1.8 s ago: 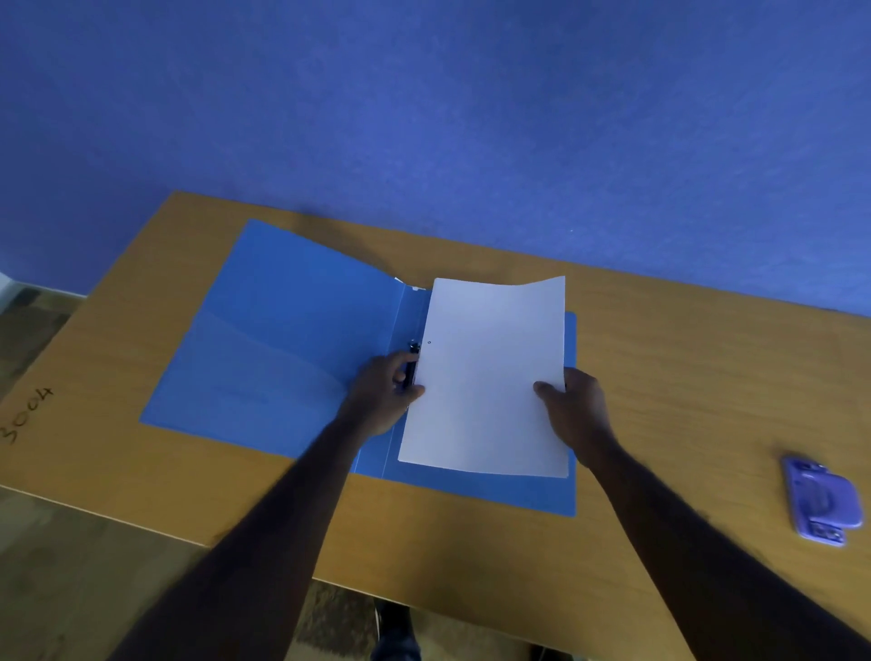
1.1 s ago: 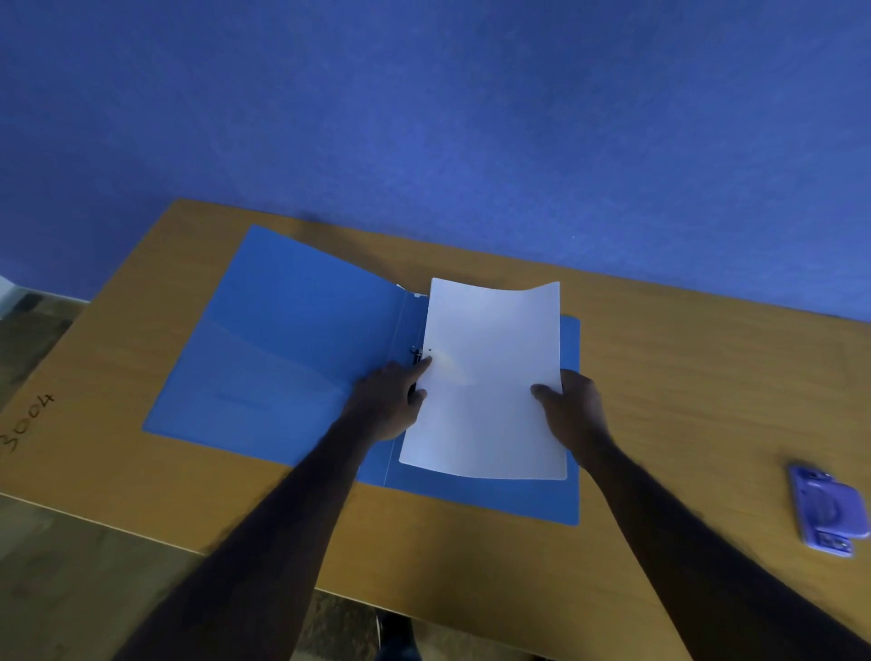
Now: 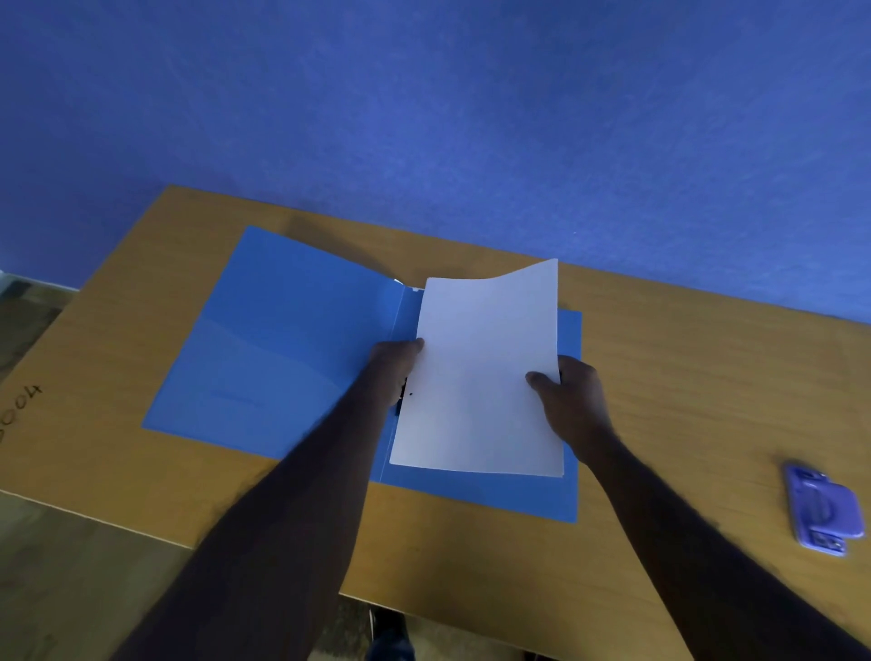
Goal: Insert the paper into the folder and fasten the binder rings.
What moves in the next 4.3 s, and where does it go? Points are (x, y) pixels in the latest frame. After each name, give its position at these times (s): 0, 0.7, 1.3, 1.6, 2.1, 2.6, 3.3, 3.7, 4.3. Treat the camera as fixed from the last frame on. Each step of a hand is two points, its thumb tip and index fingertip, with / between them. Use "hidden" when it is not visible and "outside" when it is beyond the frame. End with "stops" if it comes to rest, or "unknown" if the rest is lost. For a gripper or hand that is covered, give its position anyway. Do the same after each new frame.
stack of white paper: (485, 373) (490, 377) (490, 380) (489, 380) (487, 382) (486, 381) (485, 379) (486, 385) (488, 392)
left hand: (424, 341)/(419, 354) (426, 347)/(415, 356) (417, 363)/(407, 377) (414, 386)/(400, 397) (412, 393)/(399, 407) (411, 393)/(403, 398) (413, 393)/(401, 400) (414, 395)/(403, 399) (415, 398)/(413, 396)
right hand: (534, 374)/(530, 372) (541, 378)/(538, 379) (542, 380)/(538, 379) (542, 380)/(538, 378) (537, 380)/(535, 379) (537, 378)/(533, 377) (539, 377)/(534, 375) (539, 386)/(534, 384) (534, 407)/(535, 398)

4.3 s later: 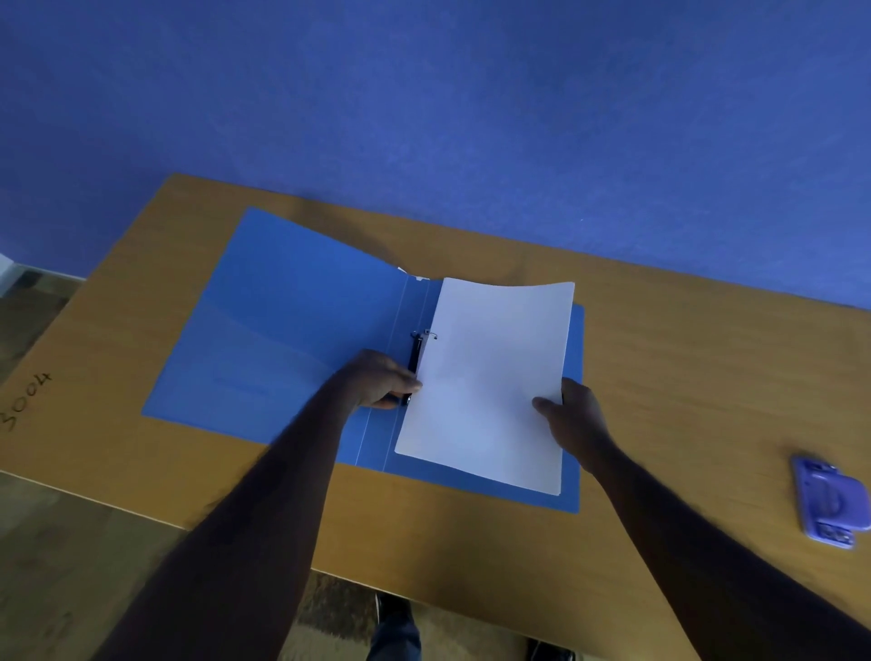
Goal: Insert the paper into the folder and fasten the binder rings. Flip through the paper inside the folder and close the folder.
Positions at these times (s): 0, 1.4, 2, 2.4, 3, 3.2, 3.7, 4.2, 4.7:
left hand: (418, 387)/(416, 385) (411, 376)/(405, 400) (437, 379)/(404, 402) (434, 376)/(405, 388) (420, 362)/(405, 375) (412, 367)/(405, 372) (426, 366)/(419, 359) (429, 383)/(428, 370) (431, 389)/(431, 363)
right hand: (537, 397)/(539, 388) (422, 413)/(429, 363) (421, 409)/(436, 359) (422, 408)/(436, 360) (421, 411)/(436, 359) (432, 420)/(444, 370) (462, 437)/(473, 385) (498, 440)/(544, 403) (526, 416)/(546, 414)

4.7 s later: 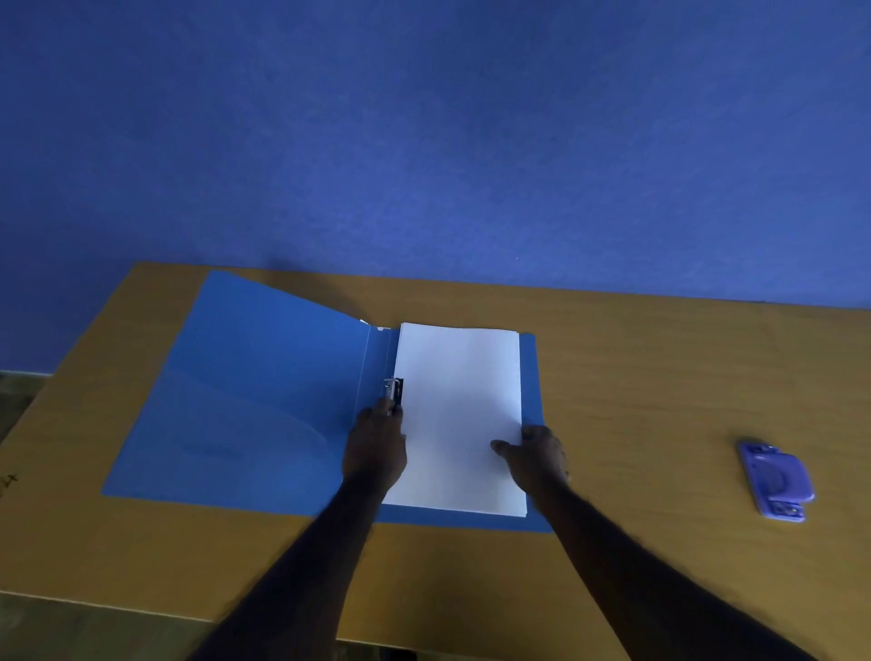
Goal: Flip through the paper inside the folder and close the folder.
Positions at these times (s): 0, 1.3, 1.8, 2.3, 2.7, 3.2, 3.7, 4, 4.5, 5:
stack of white paper: (457, 417) (450, 411) (448, 410) (451, 409) (400, 411) (404, 409) (406, 406) (399, 410) stops
left hand: (401, 430)/(398, 406) (466, 388)/(459, 408) (482, 398)/(480, 407) (401, 395)/(396, 418) (286, 405)/(278, 417) (440, 398)/(431, 428) (312, 406)/(288, 433) (289, 420)/(277, 436) (331, 411)/(312, 389) (501, 421)/(477, 439)
right hand: (492, 443)/(512, 439) (467, 428)/(470, 419) (460, 439)/(485, 398) (491, 428)/(508, 413) (489, 435)/(491, 425) (417, 453)/(439, 396) (488, 451)/(538, 448) (483, 460)/(539, 455) (486, 470)/(527, 454) (498, 482)/(508, 445)

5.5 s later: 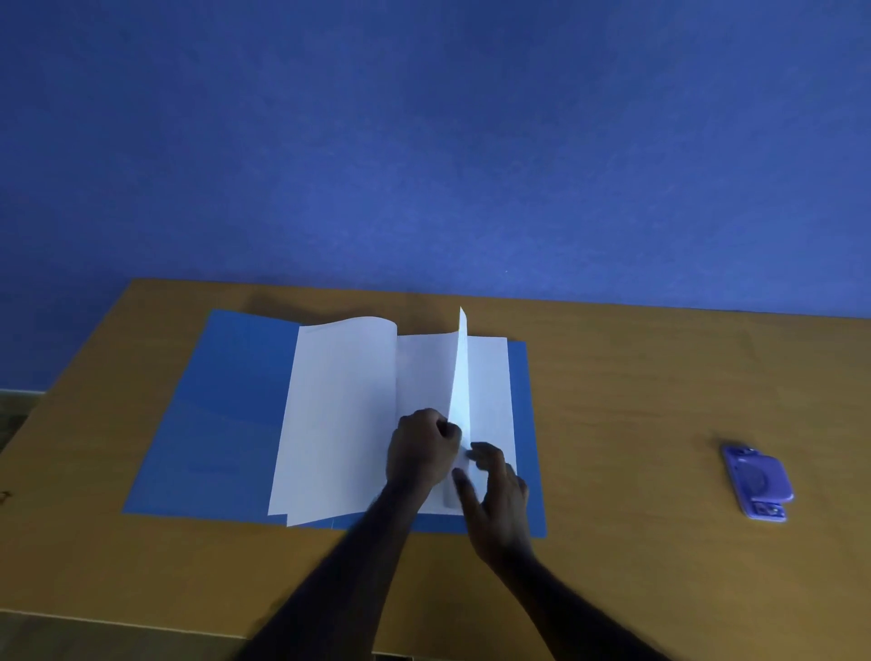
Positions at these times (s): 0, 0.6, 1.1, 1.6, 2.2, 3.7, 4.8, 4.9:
stack of white paper: (399, 423) (394, 422) (392, 421) (372, 418) (340, 415) (431, 415) (446, 426) (446, 426)
blue ring binder folder: (348, 427) (348, 427) (348, 427) (348, 427) (348, 427) (348, 427) (358, 422) (372, 422)
left hand: (450, 423)/(446, 434) (280, 434)/(277, 446) (277, 439)/(263, 437) (467, 424)/(448, 447) (289, 423)/(286, 447) (405, 421)/(368, 388) (238, 506)/(243, 498) (286, 506)/(294, 505)
right hand: (457, 469)/(465, 451) (472, 478)/(521, 464) (474, 479)/(508, 453) (430, 478)/(450, 420) (446, 491)/(477, 438) (460, 430)/(461, 407) (470, 498)/(484, 441) (471, 498)/(484, 441)

